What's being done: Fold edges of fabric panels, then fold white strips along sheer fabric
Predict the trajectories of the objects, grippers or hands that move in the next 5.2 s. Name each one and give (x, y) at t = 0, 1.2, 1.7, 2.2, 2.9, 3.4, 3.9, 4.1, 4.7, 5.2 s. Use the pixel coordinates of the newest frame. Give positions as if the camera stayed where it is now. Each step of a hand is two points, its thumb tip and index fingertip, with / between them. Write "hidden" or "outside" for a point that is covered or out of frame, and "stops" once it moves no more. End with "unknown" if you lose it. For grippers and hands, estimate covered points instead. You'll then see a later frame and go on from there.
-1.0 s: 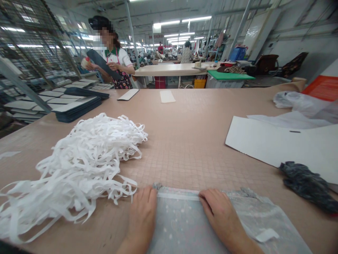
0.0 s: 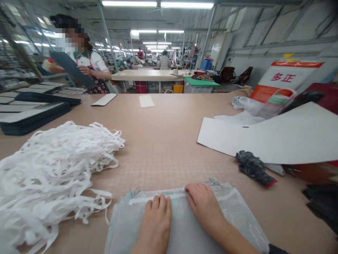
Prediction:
red patterned fabric panel with gray sheer backing: (184, 226) (184, 226) (184, 226) (184, 226) (184, 226) (184, 226) (184, 226) (184, 226) (198, 210) (200, 213)
white fabric strip: (177, 195) (186, 190) (186, 190) (186, 189) (179, 195) (181, 197) (180, 193) (177, 193) (192, 190) (197, 190)
left hand: (160, 214)/(170, 199) (188, 203)/(198, 195) unknown
right hand: (190, 193)/(187, 195) (232, 187)/(228, 189) (236, 188)/(233, 190) (235, 188)/(234, 191) (233, 204)/(221, 193) unknown

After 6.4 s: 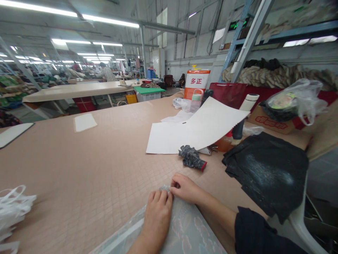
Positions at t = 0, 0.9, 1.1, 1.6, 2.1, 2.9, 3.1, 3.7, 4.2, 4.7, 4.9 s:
red patterned fabric panel with gray sheer backing: (173, 231) (173, 230) (173, 229) (171, 227) (167, 232) (149, 246) (146, 248) (151, 243) outside outside outside
white fabric strip: (135, 227) (132, 229) (133, 229) (131, 229) (122, 240) (123, 242) outside hidden hidden hidden hidden
left hand: (169, 203)/(172, 193) (168, 203)/(172, 195) (168, 203)/(172, 194) (169, 201)/(172, 196) (163, 207)/(167, 204) (117, 249)/outside (119, 253)/outside outside outside outside outside
right hand: (174, 189)/(174, 190) (172, 188)/(171, 188) (172, 184)/(172, 188) (174, 183)/(171, 185) (175, 202)/(166, 202) (167, 210)/(159, 209) (151, 228)/(141, 226) (179, 214)/(168, 211) outside (176, 219)/(166, 216) (176, 216)/(165, 211)

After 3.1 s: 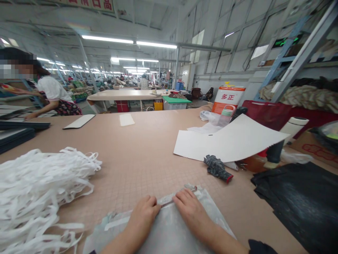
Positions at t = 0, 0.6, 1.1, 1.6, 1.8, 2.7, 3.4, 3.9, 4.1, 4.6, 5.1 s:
red patterned fabric panel with gray sheer backing: (166, 229) (171, 229) (156, 240) (160, 240) (159, 238) (171, 234) (165, 235) (163, 240) (162, 235) (153, 247) (154, 244)
white fabric strip: (124, 221) hidden hidden hidden hidden (138, 217) (117, 224) hidden hidden hidden hidden
left hand: (158, 210)/(160, 214) (143, 218)/(148, 219) (136, 225)/(140, 220) (120, 227)/(127, 225) (120, 223)/(126, 226) (172, 204)/(173, 207) (147, 220)/(152, 214) (136, 227)/(142, 221) (124, 228)/(136, 221) (119, 228)/(124, 227) (104, 247)/(111, 239)
right hand: (181, 204)/(173, 200) (204, 203)/(195, 198) (159, 217)/(152, 212) (202, 205)/(193, 201) (202, 203)/(192, 197) (189, 200)/(181, 196) (201, 203)/(195, 199) (175, 214)/(167, 208) (175, 216)/(168, 208) (157, 215)/(151, 218) (131, 230)/(128, 233)

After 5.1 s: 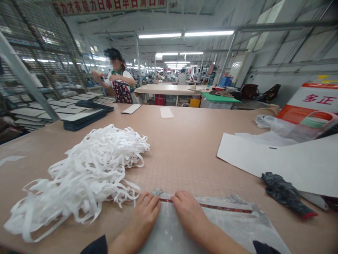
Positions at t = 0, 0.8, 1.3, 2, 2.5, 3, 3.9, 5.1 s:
red patterned fabric panel with gray sheer backing: (201, 229) (191, 226) (192, 225) (193, 228) (191, 227) (185, 223) (185, 223) (209, 224)
left hand: (158, 208)/(162, 205) (151, 206)/(156, 205) (150, 206)/(156, 205) (150, 203)/(150, 191) (148, 202)/(149, 189) (151, 203)/(153, 205) (150, 206)/(156, 200) unknown
right hand: (177, 206)/(175, 208) (158, 207)/(156, 207) (158, 208)/(156, 208) (163, 198)/(158, 195) (160, 194)/(154, 194) (159, 195)/(154, 200) (157, 195)/(154, 194) (242, 222)/(230, 209)

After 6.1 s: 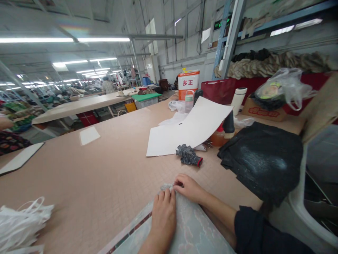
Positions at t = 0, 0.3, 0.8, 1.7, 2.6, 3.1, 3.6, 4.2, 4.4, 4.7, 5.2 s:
red patterned fabric panel with gray sheer backing: (177, 233) (174, 233) (171, 234) outside outside hidden hidden outside stops
white fabric strip: hidden hidden hidden hidden hidden hidden hidden (46, 211) (38, 244) (85, 186) outside
left hand: (169, 203)/(173, 192) (169, 202)/(173, 191) (169, 202)/(171, 192) outside outside unknown
right hand: (176, 187)/(176, 188) (174, 186)/(173, 187) (172, 184)/(170, 184) (174, 211)/(165, 213) outside unknown

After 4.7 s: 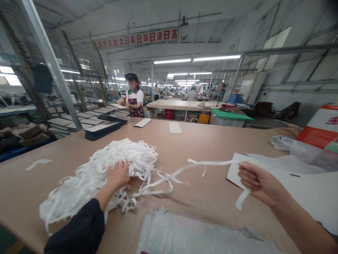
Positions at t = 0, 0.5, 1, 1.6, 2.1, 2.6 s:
white fabric strip: (211, 163) (215, 203) (237, 196) (244, 191) (236, 222) (214, 221)
left hand: (130, 176)/(132, 165) (205, 221)/(205, 188) (197, 183)/(196, 191) (204, 191)/(204, 196) (218, 219)/(232, 239) (210, 235)/(207, 238)
right hand: (237, 168)/(244, 176) (223, 199)/(219, 202) (270, 189)/(275, 197) (258, 198)/(251, 196) (236, 201)/(235, 196) (231, 205)/(232, 200)

